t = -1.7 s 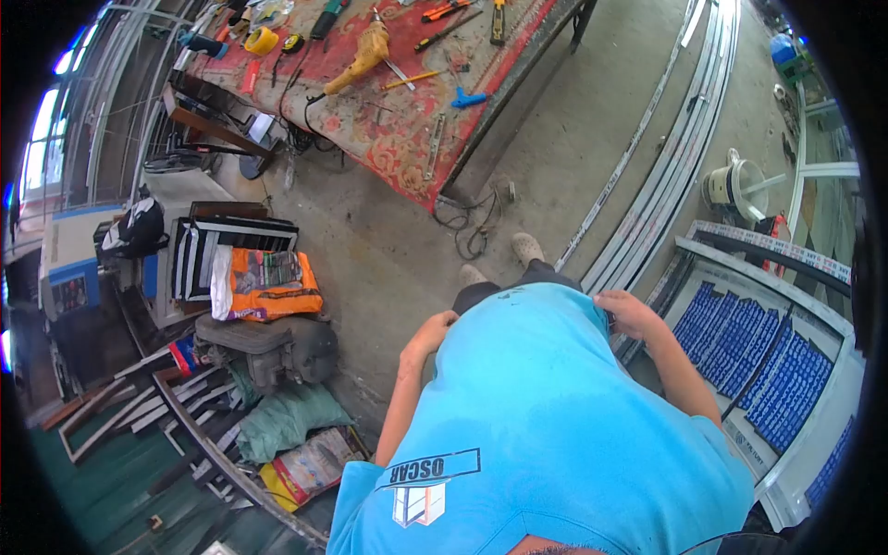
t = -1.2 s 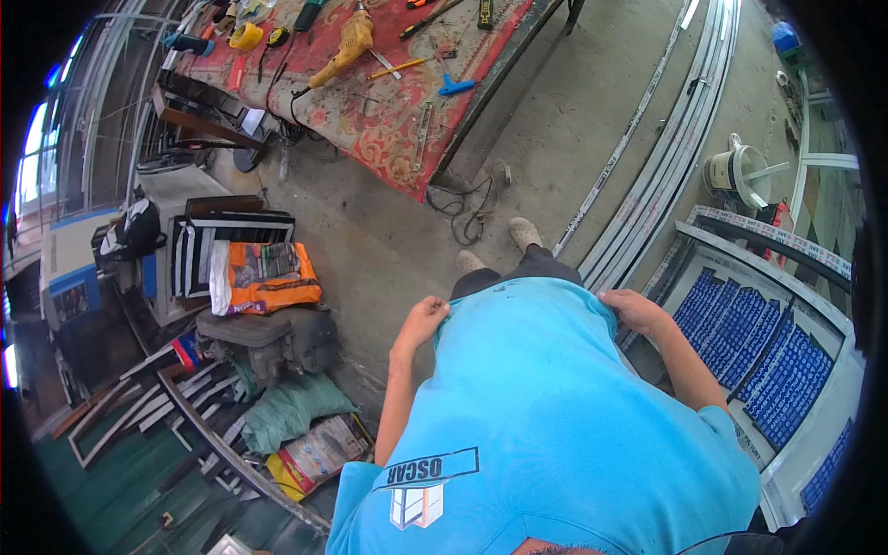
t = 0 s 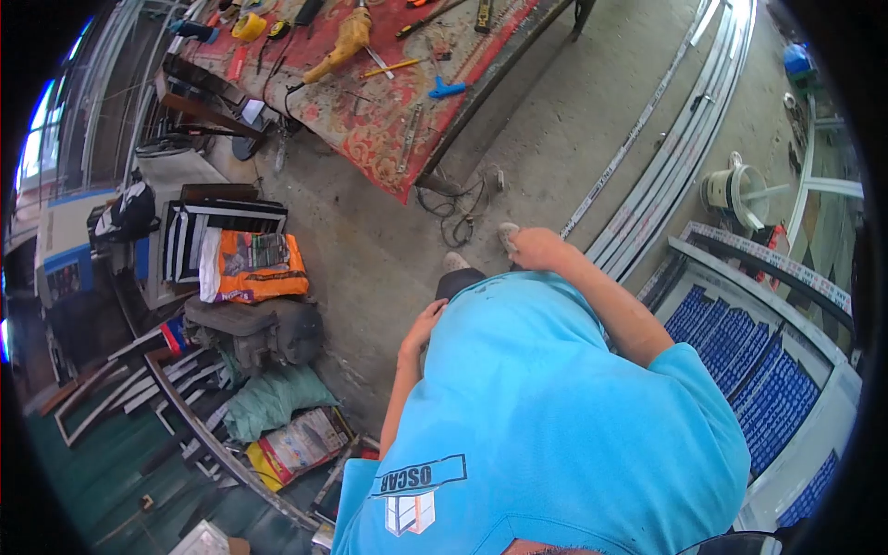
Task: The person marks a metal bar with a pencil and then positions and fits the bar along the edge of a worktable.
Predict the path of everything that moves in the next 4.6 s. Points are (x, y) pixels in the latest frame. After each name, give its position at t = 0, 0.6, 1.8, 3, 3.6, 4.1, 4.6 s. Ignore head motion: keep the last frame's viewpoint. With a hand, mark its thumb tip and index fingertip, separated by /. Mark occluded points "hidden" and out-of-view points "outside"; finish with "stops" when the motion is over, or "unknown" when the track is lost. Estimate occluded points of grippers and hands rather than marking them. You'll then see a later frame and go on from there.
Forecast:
flat steel hinge bar: (409, 137) (409, 137) (400, 154) (384, 197) (359, 205) (366, 208) (365, 210)
left hand: (448, 307)/(448, 301) (423, 311)/(426, 308) (326, 270)/(333, 266) (353, 159)/(365, 147) (325, 182)/(331, 172) (334, 189)/(340, 180) unknown
right hand: (516, 256)/(519, 245) (483, 239)/(479, 229) (397, 175)/(408, 179) (423, 235)/(419, 246) (405, 242)/(406, 238) stops

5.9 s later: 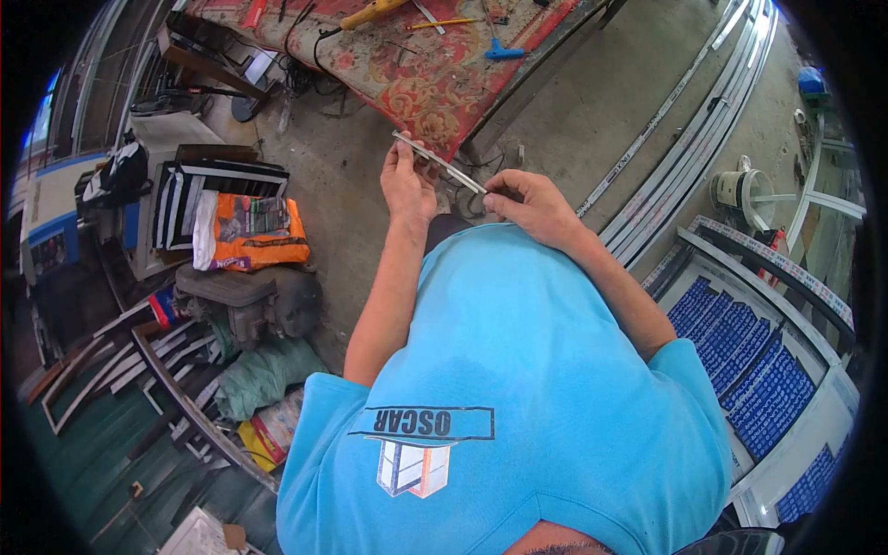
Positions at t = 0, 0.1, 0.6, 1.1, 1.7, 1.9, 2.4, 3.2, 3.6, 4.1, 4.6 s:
flat steel hinge bar: (441, 162) (441, 163) (443, 162) (445, 162) (467, 157) (489, 155) (490, 130) (517, 91) stops
left hand: (400, 143)/(407, 136) (401, 142)/(407, 136) (407, 141)/(405, 133) (404, 139)/(406, 131) (422, 149)/(423, 147) (441, 163)/(445, 162) (453, 150)/(459, 149) (498, 116)/(501, 117) stops
right hand: (490, 202)/(487, 196) (490, 202)/(486, 197) (491, 204)/(487, 199) (491, 205)/(489, 200) (516, 169)/(512, 163) (534, 151)/(529, 142) (527, 110)/(527, 103) (543, 67)/(539, 68) stops

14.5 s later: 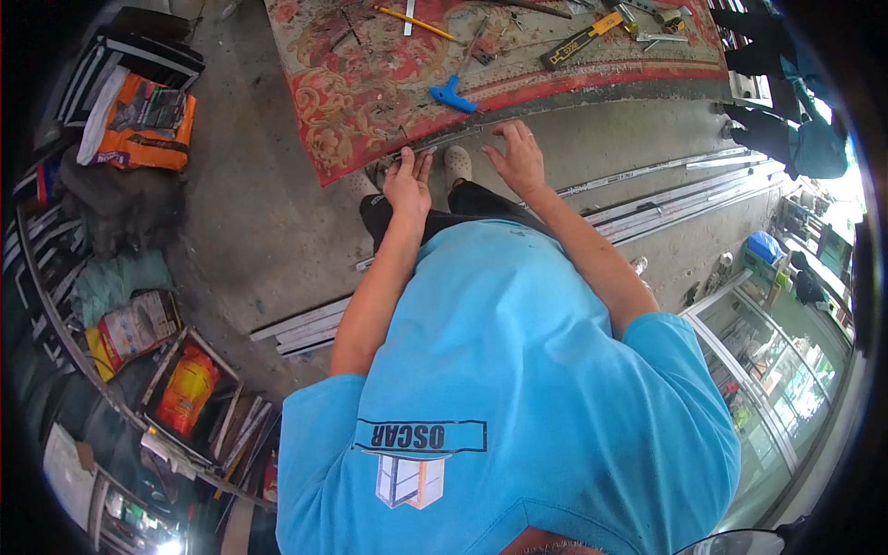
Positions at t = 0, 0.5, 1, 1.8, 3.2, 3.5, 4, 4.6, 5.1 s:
right hand: (488, 148)/(498, 127) (492, 132)/(494, 107) stops

